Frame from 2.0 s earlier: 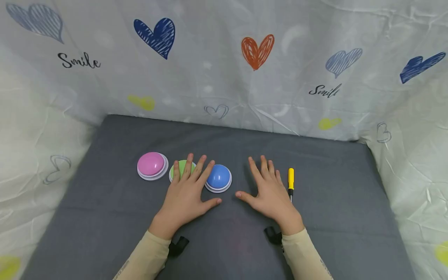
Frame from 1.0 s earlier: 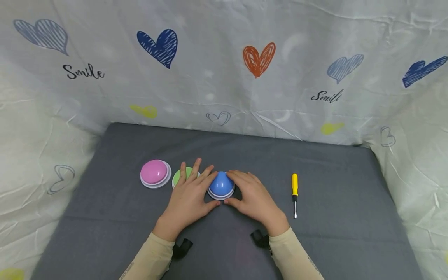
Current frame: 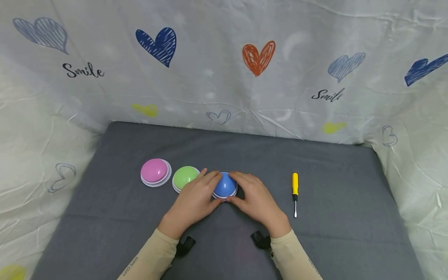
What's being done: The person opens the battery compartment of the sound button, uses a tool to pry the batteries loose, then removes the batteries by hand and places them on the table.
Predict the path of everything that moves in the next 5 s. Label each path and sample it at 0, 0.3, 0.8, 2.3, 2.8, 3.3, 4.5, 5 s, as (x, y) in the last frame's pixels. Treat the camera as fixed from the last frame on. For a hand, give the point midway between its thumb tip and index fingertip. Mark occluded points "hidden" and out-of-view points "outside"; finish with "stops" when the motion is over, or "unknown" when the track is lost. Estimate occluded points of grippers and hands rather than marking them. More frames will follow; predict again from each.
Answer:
blue sound button with white base: (225, 186) (230, 189) (236, 196) (242, 209) (243, 208) (243, 208) (242, 212) (241, 211)
left hand: (210, 186) (216, 188) (222, 195) (227, 209) (227, 209) (228, 208) (223, 199) (223, 197)
right hand: (215, 185) (219, 187) (227, 194) (232, 207) (233, 206) stops

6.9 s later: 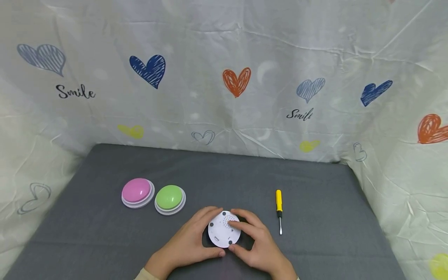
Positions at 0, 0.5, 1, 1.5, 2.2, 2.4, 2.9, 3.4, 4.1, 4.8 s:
small white battery cover: (219, 235) (222, 237) (224, 240) (222, 240) (222, 241) (222, 241) (223, 239) (223, 233) (224, 230) (232, 224)
right hand: (215, 231) (215, 233) (210, 236) (211, 238) (211, 239) (213, 238) (212, 238) (212, 234) (212, 235) (223, 227)

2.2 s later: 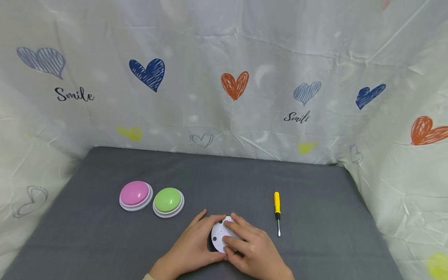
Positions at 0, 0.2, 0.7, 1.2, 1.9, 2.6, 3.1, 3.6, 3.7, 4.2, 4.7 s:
small white battery cover: (221, 243) (221, 243) (222, 242) (222, 235) (223, 232) (231, 226) (246, 216) (273, 204) (281, 202) (303, 186) (307, 178)
right hand: (210, 241) (211, 240) (211, 240) (211, 236) (210, 237) (222, 229) (233, 221) (260, 207) (268, 203) (290, 188) (294, 179)

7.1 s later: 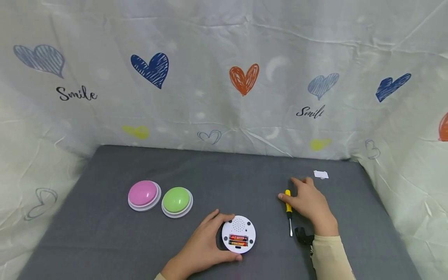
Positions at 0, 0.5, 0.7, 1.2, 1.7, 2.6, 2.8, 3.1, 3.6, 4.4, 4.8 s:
yellow-handled screwdriver: (289, 209) (291, 208) (291, 211) (292, 207) (269, 210) (262, 219) (266, 225) (272, 226) (275, 223) (277, 221) (278, 220)
right hand: (270, 185) (268, 196) (267, 200) (268, 193) (252, 197) (245, 210) (248, 215) (254, 217) (261, 212) (264, 209) (265, 206)

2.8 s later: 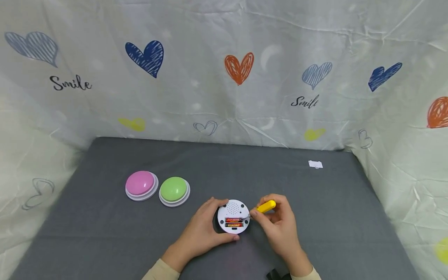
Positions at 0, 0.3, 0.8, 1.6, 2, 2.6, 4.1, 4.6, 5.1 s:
yellow-handled screwdriver: (260, 210) (267, 212) (270, 209) (272, 207) (272, 207) (278, 203) (273, 207) (272, 209) (270, 211)
right hand: (244, 204) (250, 206) (256, 201) (259, 198) (261, 195) (268, 193) (259, 196) (257, 198) (255, 202)

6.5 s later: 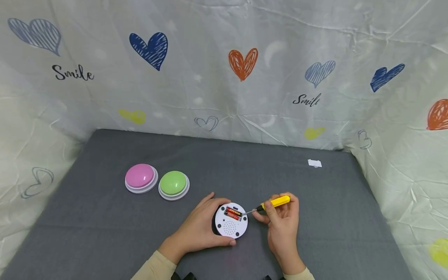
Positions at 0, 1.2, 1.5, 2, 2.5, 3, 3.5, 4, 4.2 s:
yellow-handled screwdriver: (270, 205) (273, 203) (276, 201) (288, 193) (286, 188) (276, 196) (274, 200) stops
right hand: (257, 196) (263, 193) (266, 189) (277, 181) (270, 175) (257, 184) (254, 187) (252, 183) (240, 192)

